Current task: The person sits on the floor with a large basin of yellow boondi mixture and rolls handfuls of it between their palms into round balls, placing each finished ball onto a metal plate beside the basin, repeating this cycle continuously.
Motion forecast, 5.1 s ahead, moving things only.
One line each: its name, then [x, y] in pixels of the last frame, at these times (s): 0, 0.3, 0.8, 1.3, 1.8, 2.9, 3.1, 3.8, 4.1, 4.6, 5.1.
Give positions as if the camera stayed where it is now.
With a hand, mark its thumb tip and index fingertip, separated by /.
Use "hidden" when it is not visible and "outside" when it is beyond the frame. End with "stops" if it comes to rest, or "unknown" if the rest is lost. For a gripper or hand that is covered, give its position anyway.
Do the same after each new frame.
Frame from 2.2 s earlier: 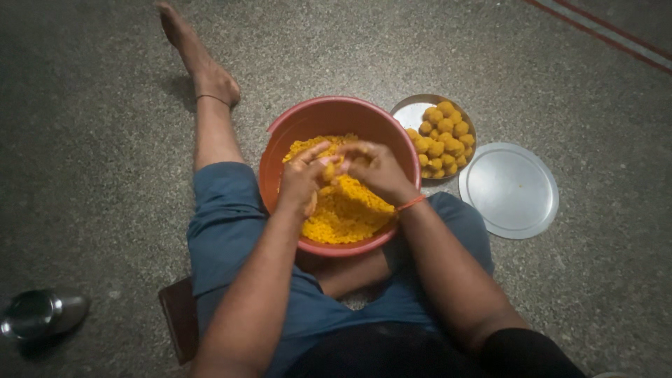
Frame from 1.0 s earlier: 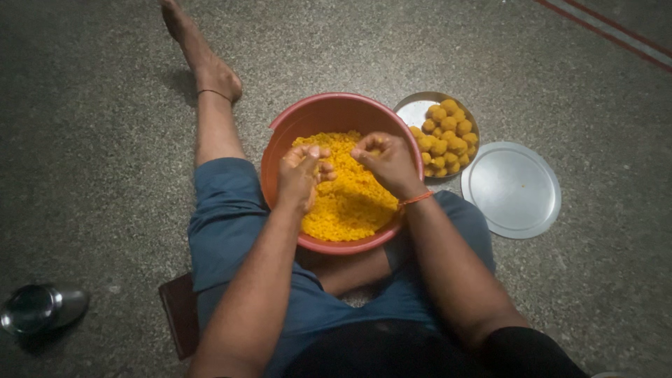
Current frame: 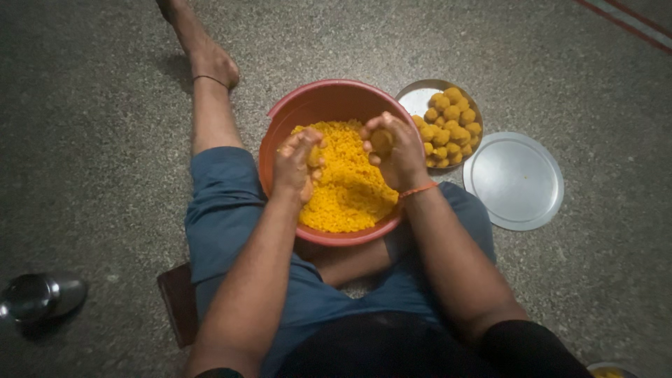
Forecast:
yellow boondi ball: [314, 156] [316, 156] [320, 156] [324, 156] [313, 164] [330, 153] [333, 151] [462, 113] hidden hidden hidden
yellow boondi ball: [381, 141] [379, 139] [376, 137] [373, 135] [362, 149] hidden hidden hidden hidden hidden hidden
left hand: [311, 132]/[315, 137] [318, 135]/[315, 159] [310, 129]/[311, 156] [318, 138]/[324, 134] [311, 133]/[316, 149] [296, 137]/[294, 148] [270, 144]/[305, 143] [286, 139]/[296, 142] [289, 135]/[297, 135] [305, 126]/[308, 121] [339, 123]/[324, 117]
right hand: [387, 114]/[375, 125] [379, 115]/[374, 146] [377, 115]/[375, 142] [382, 112]/[366, 121] [367, 131]/[358, 133] [341, 138]/[346, 158] [322, 158]/[321, 138] [457, 109]/[465, 107] [519, 83]/[515, 89] [316, 215]/[307, 187] [361, 188]/[358, 165]

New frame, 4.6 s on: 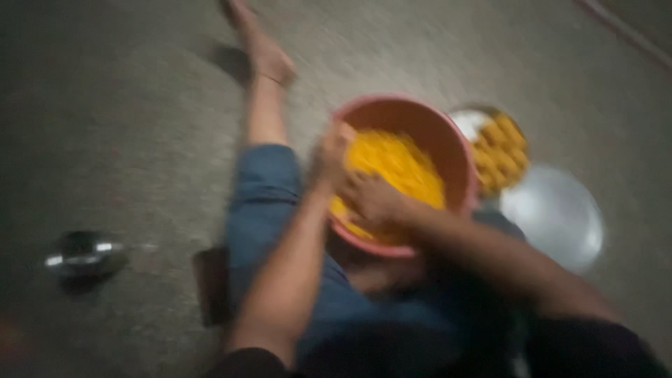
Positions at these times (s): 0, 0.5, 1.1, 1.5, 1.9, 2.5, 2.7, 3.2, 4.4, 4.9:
yellow boondi ball: hidden hidden [402, 142] [390, 156] [370, 175] [382, 166] [386, 163] [397, 154] hidden [382, 170]
left hand: [350, 132]/[352, 127] [382, 134]/[367, 126] [382, 125]/[380, 127] [376, 145]/[383, 144] [371, 146]/[360, 168] [382, 160]/[384, 156] [385, 162]/[390, 148] [376, 159]/[368, 124] [392, 165]/[387, 128] [362, 145]/[367, 134]
right hand: [344, 219]/[339, 190] [390, 199]/[391, 177] [393, 146]/[403, 130] [396, 139]/[391, 128] [376, 156]/[353, 155] [383, 152]/[369, 149] [388, 151]/[375, 148] [373, 158]/[373, 146] [398, 150]/[374, 159] [389, 145]/[380, 135]

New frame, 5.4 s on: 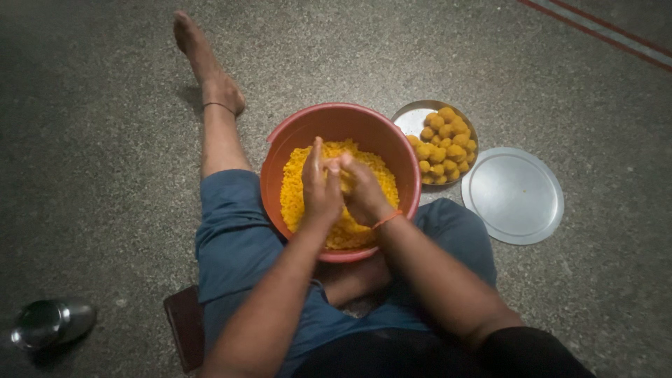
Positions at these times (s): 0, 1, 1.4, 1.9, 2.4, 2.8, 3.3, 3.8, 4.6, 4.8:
yellow boondi ball: [345, 182] [332, 191] [333, 184] [335, 176] [336, 186] [353, 162] [356, 165] [359, 169] [361, 168] [366, 166]
yellow boondi ball: hidden hidden hidden hidden hidden [310, 164] [318, 170] [327, 177] [316, 180] [317, 172]
left hand: [335, 162]/[318, 139] [317, 154]/[320, 150] [328, 154]/[331, 159] [324, 154]/[335, 166] [323, 155]/[334, 165] [299, 152]/[301, 146] [298, 153]/[305, 177] [314, 164]/[321, 153] [314, 157]/[320, 161] [330, 163]/[326, 160]
right hand: [347, 158]/[331, 168] [323, 202]/[322, 182] [352, 152]/[357, 167] [331, 193]/[334, 169] [333, 193]/[337, 183] [360, 153]/[348, 151] [346, 163]/[349, 167] [346, 173]/[351, 169] [343, 179]/[346, 165] [351, 172]/[350, 164]

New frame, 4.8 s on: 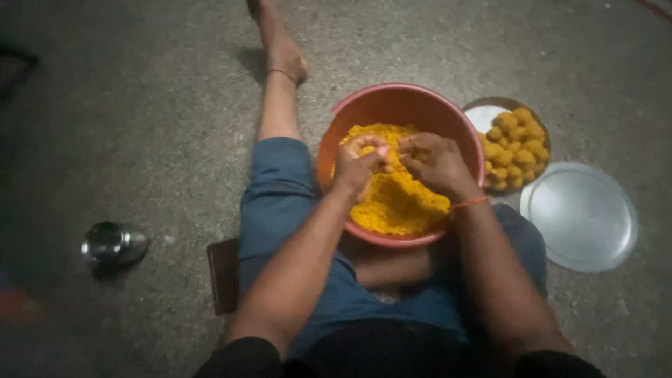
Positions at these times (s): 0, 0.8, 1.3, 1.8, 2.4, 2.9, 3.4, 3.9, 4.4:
yellow boondi ball: [420, 156] [415, 145] [415, 154] [415, 163] hidden hidden [437, 135] [414, 150] hidden
yellow boondi ball: [369, 153] [385, 159] [374, 156] [364, 154] hidden hidden [381, 153] [371, 159] hidden
left hand: [383, 147]/[380, 143] [379, 143]/[386, 134] [383, 137]/[371, 165] [366, 129]/[373, 133] [377, 130]/[372, 159] [373, 128]/[370, 151] [376, 135]/[380, 138] [372, 134]/[378, 146] [372, 129]/[372, 157]
right hand: [403, 160]/[404, 152] [409, 147]/[410, 133] [427, 130]/[432, 156] [408, 172]/[399, 160] [443, 119]/[435, 145] [447, 114]/[441, 145] [452, 119]/[434, 123] [420, 137]/[413, 135] [433, 122]/[426, 148]

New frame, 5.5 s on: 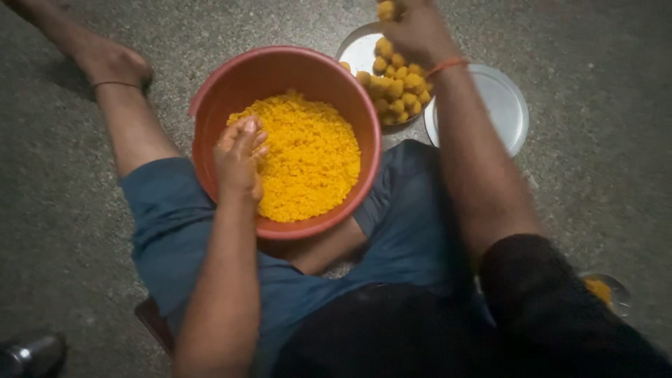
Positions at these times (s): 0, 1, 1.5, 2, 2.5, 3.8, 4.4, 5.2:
yellow boondi ball: hidden hidden hidden hidden hidden [309, 106] [307, 126] hidden
left hand: [248, 124]/[253, 117] [267, 120]/[269, 134] [249, 130]/[252, 126] [244, 122]/[252, 118] [242, 115]/[258, 107] [281, 93]/[283, 91] [316, 113]/[311, 120] [314, 94]/[295, 63]
right hand: [380, 28]/[382, 8] [387, 24]/[401, 7] [380, 70]/[383, 60] [398, 22]/[397, 21] [285, 140]/[278, 112] [302, 125]/[303, 95] [319, 95]/[296, 111] [319, 87]/[295, 89]

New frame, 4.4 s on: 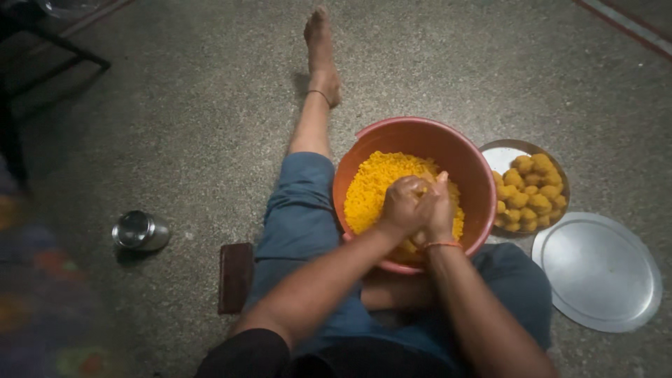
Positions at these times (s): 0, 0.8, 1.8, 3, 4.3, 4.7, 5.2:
yellow boondi ball: [420, 193] hidden [428, 199] hidden [435, 198] [411, 194] [437, 193]
left hand: [436, 186]/[428, 190] [443, 172]/[440, 143] [408, 179]/[404, 160] [424, 182]/[407, 148] [419, 178]/[412, 148] [404, 171]/[408, 188] [400, 163]/[406, 190]
right hand: [443, 176]/[416, 178] [447, 170]/[426, 162] [444, 173]/[435, 171] [442, 170]/[422, 176] [454, 172]/[431, 181] [395, 208]/[405, 181] [431, 190]/[432, 176]

